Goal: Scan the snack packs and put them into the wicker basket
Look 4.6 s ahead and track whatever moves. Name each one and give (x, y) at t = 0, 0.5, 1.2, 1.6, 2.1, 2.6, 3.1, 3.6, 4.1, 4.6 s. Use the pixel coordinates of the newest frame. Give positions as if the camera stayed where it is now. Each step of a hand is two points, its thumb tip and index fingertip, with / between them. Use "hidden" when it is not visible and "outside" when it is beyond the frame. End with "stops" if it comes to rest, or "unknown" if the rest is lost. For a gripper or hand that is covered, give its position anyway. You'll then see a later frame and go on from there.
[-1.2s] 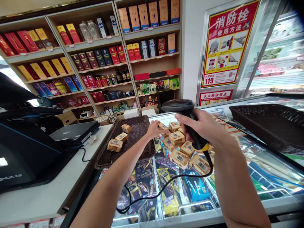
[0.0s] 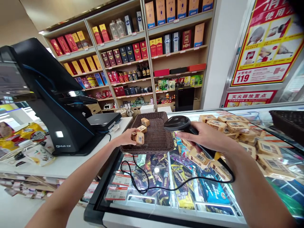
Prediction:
black corded barcode scanner: (187, 129) (207, 122) (226, 115) (193, 124) (191, 126) (196, 122) (215, 115) (212, 116) (191, 126) (190, 127)
tan wrapped snack pack: (140, 138) (133, 141) stops
tan wrapped snack pack: hidden (185, 129) (192, 123) (167, 122) (161, 127) (146, 120) stops
tan wrapped snack pack: hidden (189, 139) (189, 139) (189, 139) (189, 139) (189, 139) (191, 141) (186, 131) (157, 120) (154, 136)
left hand: (137, 144)/(141, 132) (150, 132)/(151, 125) (183, 131)/(181, 122) (161, 129)/(160, 120) (157, 134)/(155, 125) (146, 124)/(143, 118) (185, 147)/(193, 137) (182, 138)/(181, 128) (157, 125)/(156, 117) (152, 141)/(151, 132)
right hand: (176, 137)/(184, 139) (193, 125)/(204, 131) (210, 115)/(219, 126) (181, 123)/(191, 133) (179, 127)/(188, 133) (183, 124)/(192, 129) (199, 114)/(208, 124) (197, 117)/(206, 125) (178, 126)/(187, 134) (176, 129)/(188, 137)

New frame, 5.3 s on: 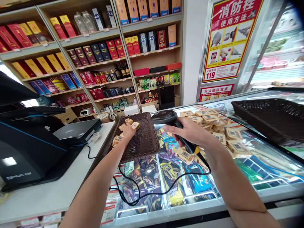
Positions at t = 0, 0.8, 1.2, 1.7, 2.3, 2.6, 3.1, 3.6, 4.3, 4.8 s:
black corded barcode scanner: (174, 124) (187, 121) (172, 130) (160, 140) (177, 125) (213, 110) (216, 106) (176, 133) (156, 152) (162, 140)
tan wrapped snack pack: hidden (187, 159) (147, 133) (133, 137) (131, 141) stops
tan wrapped snack pack: hidden hidden hidden hidden hidden (170, 131) (169, 129) (146, 138) (128, 154) (122, 133)
left hand: (137, 129)/(131, 123) (185, 168)/(184, 151) (149, 138)/(144, 129) (135, 143)/(130, 133) (137, 144)/(133, 136) (169, 136)/(167, 130) (173, 137)/(168, 126) (147, 148)/(144, 129) (130, 169)/(128, 145) (127, 136)/(122, 130)
right hand: (162, 128)/(172, 132) (174, 124)/(184, 131) (160, 132)/(171, 139) (147, 144)/(159, 149) (165, 128)/(175, 134) (197, 106)/(203, 116) (202, 103)/(205, 112) (163, 140)/(173, 143) (145, 165)/(159, 162) (150, 149)/(162, 149)

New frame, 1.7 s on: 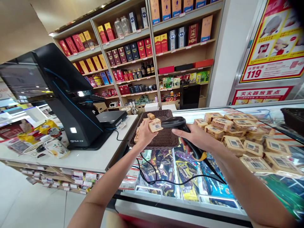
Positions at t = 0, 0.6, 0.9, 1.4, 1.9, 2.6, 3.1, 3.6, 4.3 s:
black corded barcode scanner: (182, 129) (202, 118) (246, 107) (251, 104) (200, 125) (178, 138) (185, 129) (194, 123) (253, 105)
tan wrapped snack pack: (156, 125) (152, 130) stops
tan wrapped snack pack: hidden hidden (191, 128) (190, 127) (166, 129) (150, 138) (145, 122) hidden hidden
left hand: (156, 132)/(153, 123) (156, 134)/(154, 127) (190, 131)/(188, 127) (193, 135)/(189, 123) (167, 138)/(165, 121) (151, 150)/(151, 132) (150, 125)/(145, 120) unknown
right hand: (171, 130)/(180, 138) (189, 119)/(198, 127) (227, 102)/(233, 113) (233, 99)/(235, 110) (187, 128)/(195, 134) (168, 146)/(179, 148) (174, 134)/(183, 138) (183, 126)/(191, 131) (233, 101)/(239, 113)

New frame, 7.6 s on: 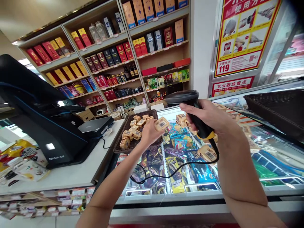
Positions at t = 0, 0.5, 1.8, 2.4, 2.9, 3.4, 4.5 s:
black corded barcode scanner: (191, 107) (164, 127) (205, 106) (214, 98) (195, 108) (175, 125) (167, 127)
tan wrapped snack pack: (162, 124) (137, 129) (147, 126) stops
tan wrapped snack pack: (207, 133) (207, 133) (207, 133) (207, 133) (180, 132) (140, 135) (130, 140)
left hand: (163, 132)/(159, 123) (137, 136)/(134, 126) (163, 126)/(163, 124) (214, 144)/(206, 126) (183, 143)/(177, 126) (142, 145)/(138, 128) (133, 144)/(130, 133)
right hand: (179, 106)/(187, 116) (151, 135)/(165, 137) (188, 104)/(197, 112) (197, 96)/(205, 104) (182, 108)/(190, 116) (164, 135)/(175, 135) (156, 136)/(168, 136)

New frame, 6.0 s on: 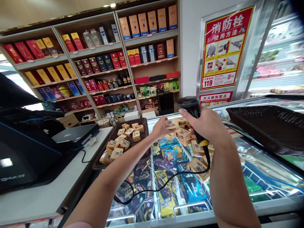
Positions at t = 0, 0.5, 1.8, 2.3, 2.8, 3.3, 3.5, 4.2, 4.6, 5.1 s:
black corded barcode scanner: (194, 115) (151, 140) (201, 111) (201, 111) (183, 119) (160, 133) (159, 134) (158, 134) (173, 123) (203, 111)
tan wrapped snack pack: (170, 124) (120, 140) (140, 142) stops
tan wrapped snack pack: hidden hidden (171, 130) (172, 128) (155, 133) (133, 137) (132, 137) (132, 144) (126, 145) hidden
left hand: (172, 132)/(169, 121) (124, 146)/(119, 137) (162, 133)/(161, 126) (181, 139)/(184, 130) (157, 140)/(153, 130) (136, 143)/(130, 133) (136, 143)/(130, 133) (133, 152)/(130, 141) (133, 145)/(130, 139) (172, 134)/(168, 123)
right hand: (179, 111)/(186, 116) (137, 144)/(152, 149) (185, 107)/(193, 116) (186, 106)/(192, 116) (168, 116)/(176, 126) (146, 133)/(159, 141) (146, 134)/(158, 142) (145, 137)/(160, 144) (160, 124)/(170, 133) (189, 105)/(193, 114)

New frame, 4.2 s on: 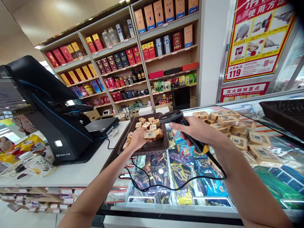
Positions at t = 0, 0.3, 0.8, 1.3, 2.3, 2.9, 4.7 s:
black corded barcode scanner: (181, 124) (196, 114) (232, 101) (211, 106) (184, 129) (185, 127) (223, 104)
tan wrapped snack pack: hidden hidden (189, 121) (178, 121) (146, 136) (146, 132) hidden
tan wrapped snack pack: hidden hidden (201, 115) (201, 115) (201, 115) (201, 115) (194, 115)
left hand: (151, 142)/(148, 131) (151, 135)/(148, 130) (190, 127)/(185, 116) (182, 129)/(178, 115) (148, 146)/(147, 126) (147, 142)/(147, 124) (195, 120)/(192, 111)
right hand: (168, 125)/(181, 133) (182, 114)/(191, 123) (215, 95)/(218, 104) (196, 103)/(201, 111) (173, 140)/(183, 139) (171, 134)/(184, 137) (208, 99)/(212, 106)

